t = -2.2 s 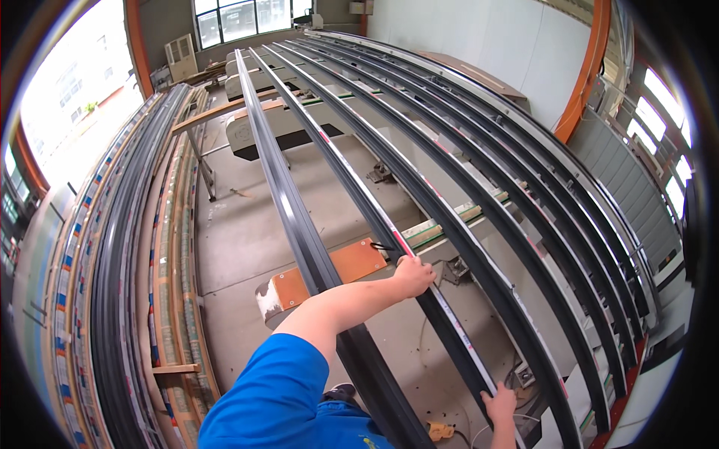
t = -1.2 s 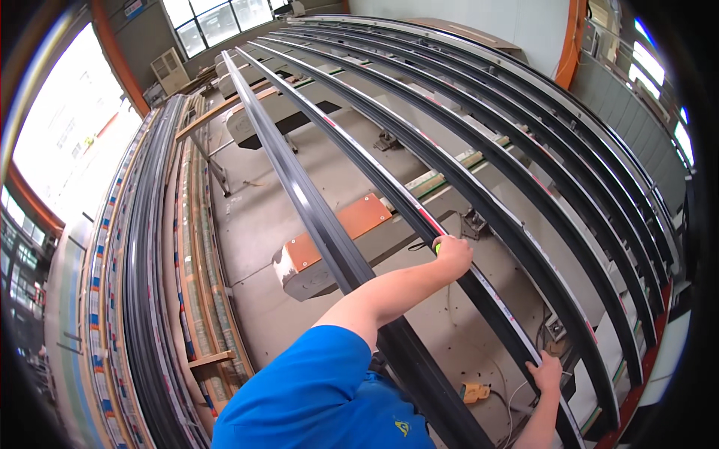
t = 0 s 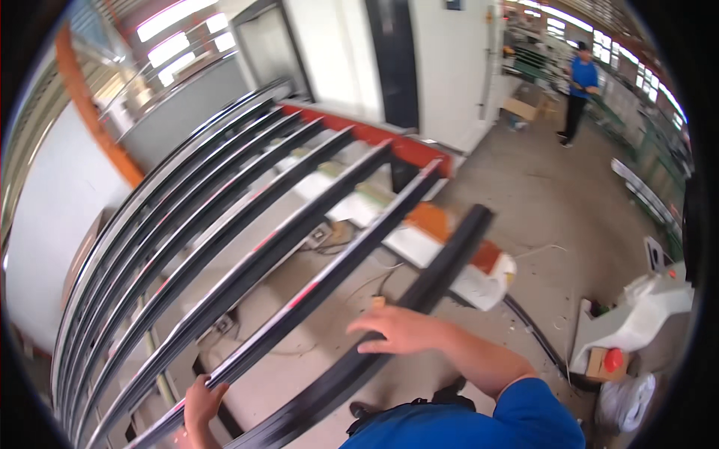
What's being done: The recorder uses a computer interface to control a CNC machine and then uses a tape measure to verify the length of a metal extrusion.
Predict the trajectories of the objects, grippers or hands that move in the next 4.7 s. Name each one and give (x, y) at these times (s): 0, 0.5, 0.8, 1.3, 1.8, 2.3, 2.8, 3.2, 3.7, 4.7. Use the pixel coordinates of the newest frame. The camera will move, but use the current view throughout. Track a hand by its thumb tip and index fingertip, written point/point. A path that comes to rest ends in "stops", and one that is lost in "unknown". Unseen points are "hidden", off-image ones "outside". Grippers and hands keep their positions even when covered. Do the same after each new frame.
long black aluminium extrusion with white film: (264, 337) (308, 249) (308, 249) hidden hidden hidden hidden hidden hidden hidden
green tape measure: hidden (522, 306) (555, 246) (563, 181) (527, 202) (546, 146) (566, 123) (562, 111) (553, 92) hidden
left hand: (228, 389)/(211, 383) (539, 306)/(525, 291) (564, 251)/(552, 248) (557, 193)/(551, 195) (530, 196)/(526, 202) (546, 143)/(545, 146) (568, 121)/(567, 125) (562, 109)/(562, 113) (553, 92)/(552, 95) (543, 84)/(540, 86)
right hand: (361, 351)/(351, 331) (524, 313)/(514, 318) (569, 252)/(564, 255) (635, 210)/(635, 211) (593, 189)/(593, 194) (603, 199)/(603, 204) (601, 173)/(602, 175) (575, 108)/(574, 110) (554, 87)/(554, 91) (541, 73)/(541, 75)

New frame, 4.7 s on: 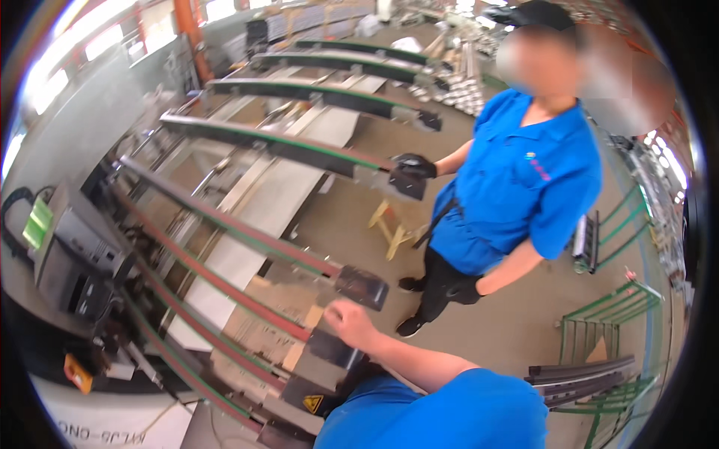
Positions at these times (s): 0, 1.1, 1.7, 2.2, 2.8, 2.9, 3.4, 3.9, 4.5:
left hand: outside (297, 447)/outside (295, 443)/outside (289, 435)/(288, 444) (299, 445)/(275, 447) (304, 447)/(277, 448) (293, 444)/outside (293, 436)/(295, 447) (266, 421)/(262, 428)
right hand: (330, 317)/(335, 315) (358, 256)/(367, 264) (359, 257)/(368, 266) (358, 256)/(367, 266) (357, 256)/(365, 266) (357, 257)/(366, 267) (358, 256)/(366, 266) (358, 257)/(366, 267) (353, 255)/(360, 265)

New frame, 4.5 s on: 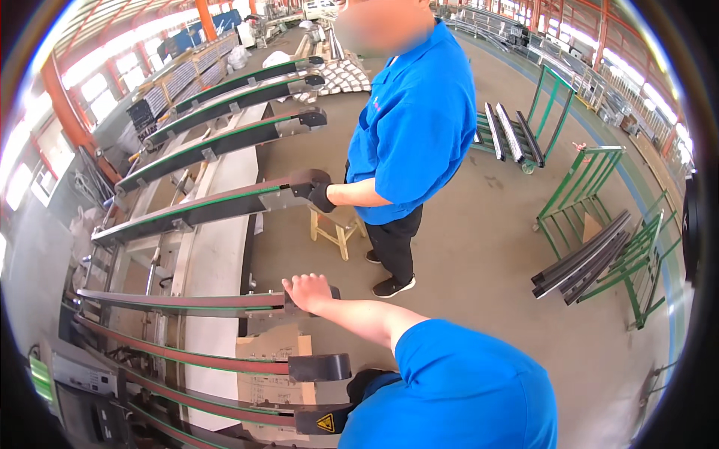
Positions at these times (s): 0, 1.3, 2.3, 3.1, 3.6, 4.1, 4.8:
left hand: outside (314, 446)/outside (313, 446)/(313, 447) outside outside outside outside
right hand: (286, 282)/(299, 287) (285, 281)/(299, 286) (286, 282)/(300, 286) (291, 269)/(304, 266) (293, 267)/(305, 262) (300, 263)/(310, 260) (298, 266)/(305, 265)

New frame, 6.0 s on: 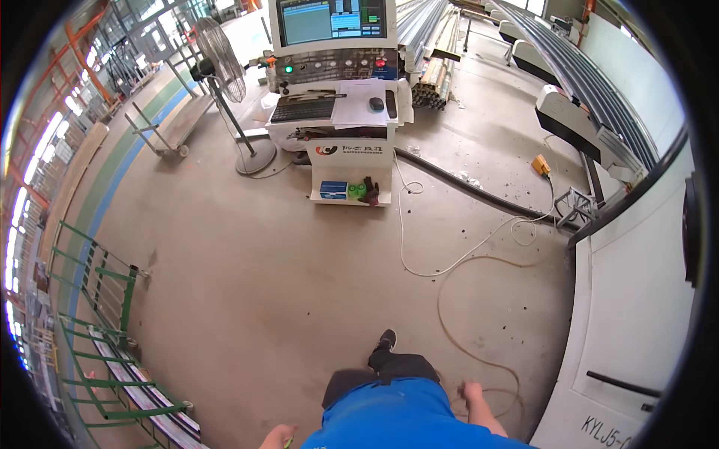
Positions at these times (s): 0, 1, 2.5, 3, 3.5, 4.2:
green tape measure: (289, 440) hidden (281, 164) hidden hidden hidden
left hand: (299, 423)/(297, 429) (327, 92)/(335, 90) (290, 168)/(285, 172) (293, 210)/(289, 216) (304, 200)/(305, 199) (295, 210)/(289, 218)
right hand: (462, 386)/(461, 390) (416, 180)/(428, 184) (373, 127)/(387, 109) (409, 223)/(422, 228) (398, 138)/(398, 135) (374, 102)/(371, 98)

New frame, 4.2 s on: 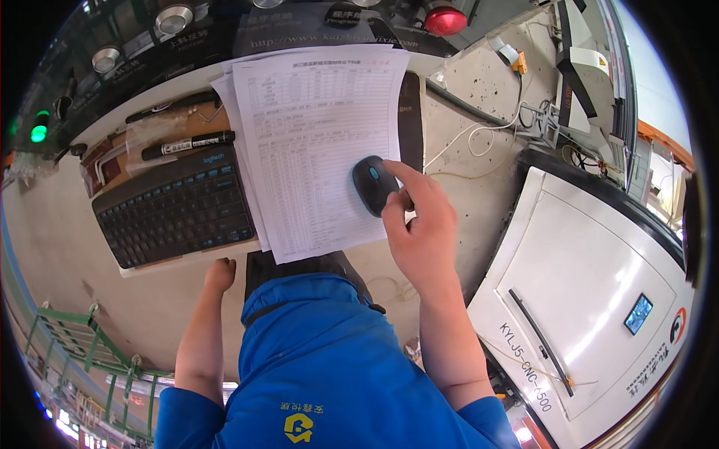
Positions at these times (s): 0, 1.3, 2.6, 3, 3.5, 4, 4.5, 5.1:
right hand: (400, 200)/(390, 169) (386, 199)/(373, 167) (367, 204)/(348, 173) (362, 206)/(343, 176) (358, 207)/(336, 177) (349, 211)/(326, 181) (341, 210)/(317, 183) (339, 253)/(317, 228)

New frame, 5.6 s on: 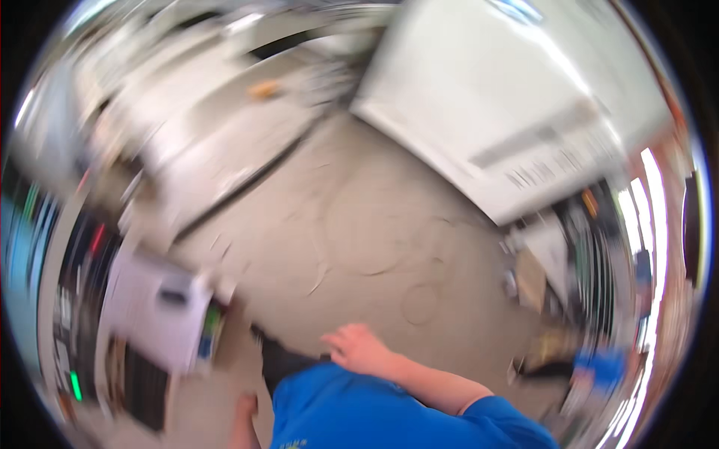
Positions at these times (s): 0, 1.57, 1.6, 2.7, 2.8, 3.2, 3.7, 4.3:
green tape measure: hidden (565, 329) (566, 328) (579, 315) (577, 322) (584, 338) (581, 335) (589, 318)
left hand: (251, 394)/(247, 393) (568, 336)/(567, 327) (569, 334)/(567, 327) (566, 297)/(562, 296) (567, 302)/(564, 301) (585, 326)/(582, 323) (580, 324)/(576, 323) (585, 321)/(582, 320)
right hand: (333, 352)/(324, 340) (564, 333)/(560, 332) (565, 332)/(561, 332) (595, 325)/(593, 324) (592, 327)/(590, 326) (588, 342)/(586, 339) (587, 345)/(584, 343) (588, 348)/(586, 347)

